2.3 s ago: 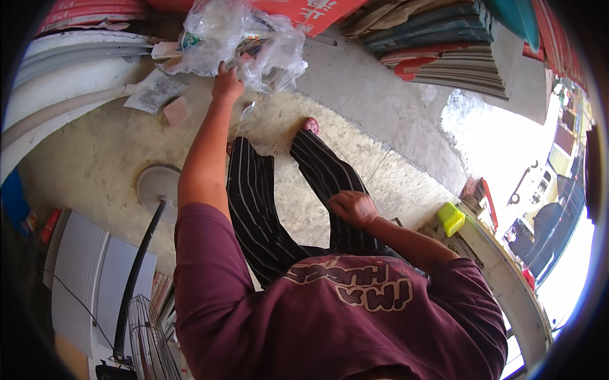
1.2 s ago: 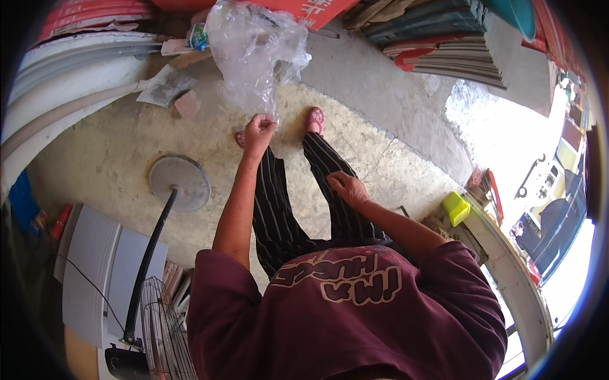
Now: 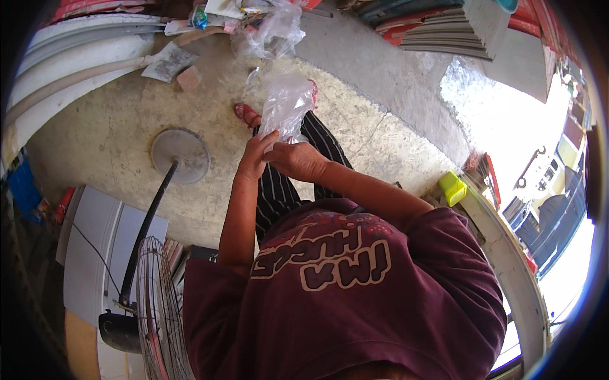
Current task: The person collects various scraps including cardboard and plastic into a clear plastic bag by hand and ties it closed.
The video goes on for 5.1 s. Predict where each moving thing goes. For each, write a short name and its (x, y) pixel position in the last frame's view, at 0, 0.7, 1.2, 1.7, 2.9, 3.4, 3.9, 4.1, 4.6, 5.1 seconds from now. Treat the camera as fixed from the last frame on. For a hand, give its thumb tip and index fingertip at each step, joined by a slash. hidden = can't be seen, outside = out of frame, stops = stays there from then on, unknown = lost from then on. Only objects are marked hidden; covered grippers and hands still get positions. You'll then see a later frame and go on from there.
clear crinkled plastic bag: (284, 106) (254, 123) (219, 121) (213, 114) (220, 86) (223, 83) (228, 78) (224, 79) (243, 74) (261, 97)
translucent whitish plastic bag: (274, 33) (274, 33) (274, 33) (274, 33) (274, 33) (275, 25) (276, 19) (279, 23) (279, 15) (277, 39)
left hand: (274, 131)/(281, 126) (216, 126)/(230, 119) (190, 136)/(197, 120) (207, 132)/(212, 125) (260, 68)/(257, 66) (262, 55)/(258, 50) (259, 61)/(264, 57) (254, 56)/(255, 55) (275, 76)/(273, 69) (306, 126)/(307, 113)
right hand: (275, 165)/(270, 157) (289, 163)/(284, 158) (295, 153)/(293, 150) (318, 152)/(313, 141) (333, 139)/(332, 134) (337, 136)/(335, 130) (333, 137)/(331, 132) (336, 134)/(335, 129) (331, 124)/(333, 117) (286, 82)/(288, 82)

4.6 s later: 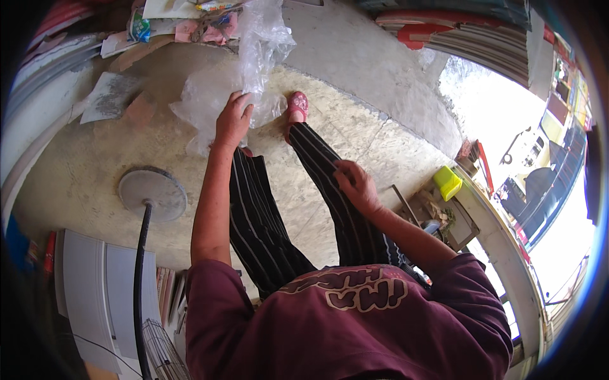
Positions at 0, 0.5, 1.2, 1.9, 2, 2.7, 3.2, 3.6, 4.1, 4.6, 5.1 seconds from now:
clear crinkled plastic bag: (205, 109) (237, 161) (234, 177) (222, 182) (206, 185) (218, 219) (187, 207) (151, 223) (154, 222) (171, 202) (220, 193)
translucent whitish plastic bag: (259, 52) (264, 101) (339, 124) (282, 217) (266, 234) (194, 285) (194, 243) (152, 227) (125, 254) (129, 232) (186, 265)
left hand: (251, 106)/(248, 94) (310, 199)/(310, 180) (205, 204)/(205, 193) (236, 208)/(241, 194) (215, 207)/(225, 192) (193, 253)/(198, 217) (167, 236)/(168, 216) (125, 274)/(120, 254) (142, 253)/(142, 234) (161, 222)/(163, 205) (239, 186)/(247, 164)
right hand: (338, 177)/(339, 165) (270, 120)/(273, 115) (373, 103)/(369, 100) (269, 242)/(259, 216) (270, 252)/(257, 224) (243, 235)/(231, 217) (271, 122)/(258, 114) (320, 96)/(312, 92) (296, 138)/(294, 132) (309, 146)/(305, 138) (298, 220)/(286, 166)

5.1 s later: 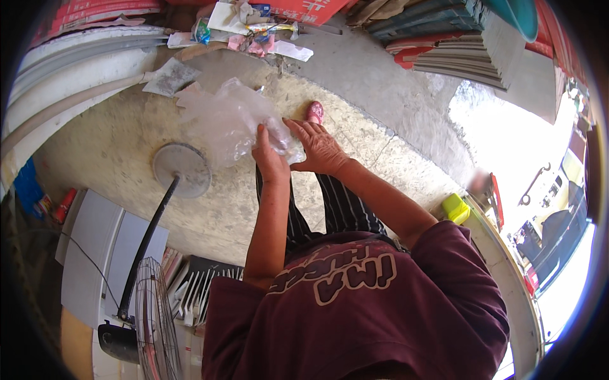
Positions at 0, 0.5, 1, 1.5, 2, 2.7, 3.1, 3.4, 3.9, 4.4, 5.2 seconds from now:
clear crinkled plastic bag: (247, 131) (286, 120) (293, 118) (270, 130) (265, 132) (244, 131) (227, 114) (220, 105) (218, 101) (213, 98) (204, 92)
translucent whitish plastic bag: (230, 114) (281, 92) (303, 93) (278, 105) (259, 111) (236, 107) (219, 95) (210, 90) (207, 87) (203, 85) (196, 82)
left hand: (260, 126)/(267, 120) (296, 125)/(304, 114) (248, 135)/(255, 123) (221, 155)/(227, 143) (238, 156)/(242, 145) (237, 138)/(242, 132) (220, 126)/(224, 121) (215, 115)/(219, 112) (214, 110)/(220, 105) unknown
right hand: (293, 162)/(289, 120) (353, 127)/(352, 117) (376, 132)/(375, 123) (372, 144)/(368, 137) (339, 133)/(338, 121) (314, 120)/(312, 113) (286, 81)/(284, 71) (276, 65)/(271, 55) (262, 45)/(260, 39) (262, 39)/(262, 31) (246, 50)/(249, 45)

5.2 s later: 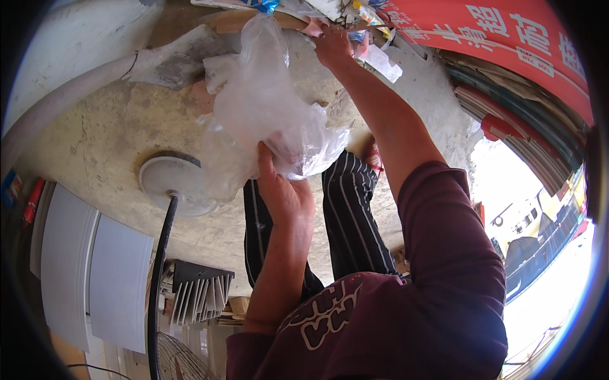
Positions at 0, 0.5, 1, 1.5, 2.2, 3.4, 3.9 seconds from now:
clear crinkled plastic bag: (276, 128) (289, 144) (470, 352) hidden hidden outside (379, 378)
translucent whitish plastic bag: (257, 100) (257, 101) (276, 112) (327, 191) (466, 324) (481, 245) (498, 222)
bundle of cardboard strips and pink paper: (333, 36) (336, 41) (354, 86) (413, 174) (517, 273) (518, 248) (521, 239)
left hand: (260, 143)/(267, 125) (261, 144)/(264, 128) (306, 143)/(299, 126) (398, 211)/(377, 172) (497, 325)/(498, 254) (246, 307)/(263, 283) (205, 290)/(217, 271)
right hand: (316, 41)/(319, 34) (339, 47)/(331, 44) (363, 97)/(352, 91) (414, 194)/(407, 184) (493, 277)/(502, 265) (529, 229)/(535, 210) (540, 214)/(544, 194)

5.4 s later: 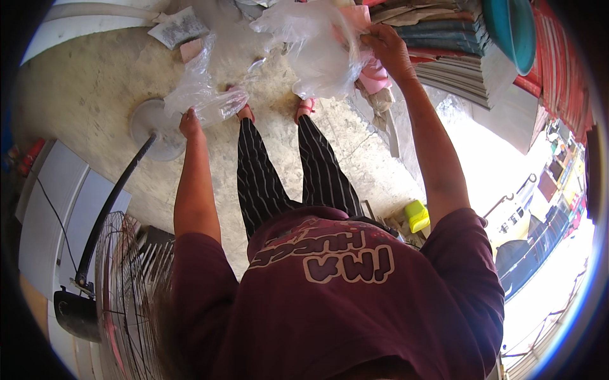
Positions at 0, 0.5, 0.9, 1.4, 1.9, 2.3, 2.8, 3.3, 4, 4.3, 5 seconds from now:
clear crinkled plastic bag: (203, 90) (201, 81) (197, 72) stops
translucent whitish plastic bag: (319, 47) (336, 45) (345, 52) (339, 44) (282, 56) (243, 53) (229, 35) (262, 22) (272, 32) (278, 35) (258, 31)
bundle of cardboard strips and pink paper: (368, 62) (382, 62) (390, 69) (373, 64) (302, 66) (250, 73) (221, 64) (237, 74) (237, 73) (238, 67) (235, 68)
left hand: (191, 105)/(192, 109) (231, 103)/(222, 100) (276, 119)/(274, 116) (336, 44)/(329, 32) (273, 36)/(279, 31) (223, 51)/(235, 44) (217, 48)/(215, 36) (244, 59)/(237, 46) (250, 52)/(241, 41) (246, 52)/(244, 41) (232, 59)/(243, 51)
right hand: (364, 38)/(366, 32) (381, 44)/(383, 37) (387, 48)/(388, 41) (367, 43)/(368, 35) (305, 48)/(301, 39) (250, 57)/(254, 43) (292, 67)/(291, 55) (301, 58)/(254, 85) (323, 27)/(310, 27) (335, 24)/(323, 23) (318, 41)/(313, 42)

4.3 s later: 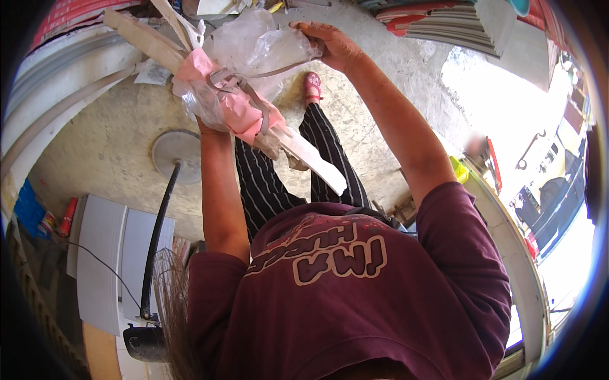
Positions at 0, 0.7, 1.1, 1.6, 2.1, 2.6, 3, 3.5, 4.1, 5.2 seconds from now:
translucent whitish plastic bag: (252, 55) (233, 54) (247, 62) (240, 77) (243, 72) (238, 72) (240, 70) (246, 64) (233, 69) (222, 70)
bundle of cardboard strips and pink paper: (226, 98) (225, 97) (240, 105) (246, 84) (249, 79) (244, 87) (242, 98) (238, 105) (232, 99) (220, 73)
left hand: (229, 82)/(224, 69) (218, 92)/(227, 78) (218, 86)/(237, 83) (223, 73)/(235, 67) (222, 72)/(235, 61) (229, 78)/(237, 69) (222, 91)/(233, 80) (216, 96)/(228, 84) (209, 90)/(221, 82) (227, 74)/(208, 78)
right hand: (304, 25)/(292, 26) (297, 42)/(294, 43) (258, 50)/(259, 56) (237, 60)/(232, 50) (248, 79)/(243, 73) (247, 92)/(240, 88) (259, 61)/(249, 38) (273, 19)/(278, 14) outside (269, 24)/(276, 11)

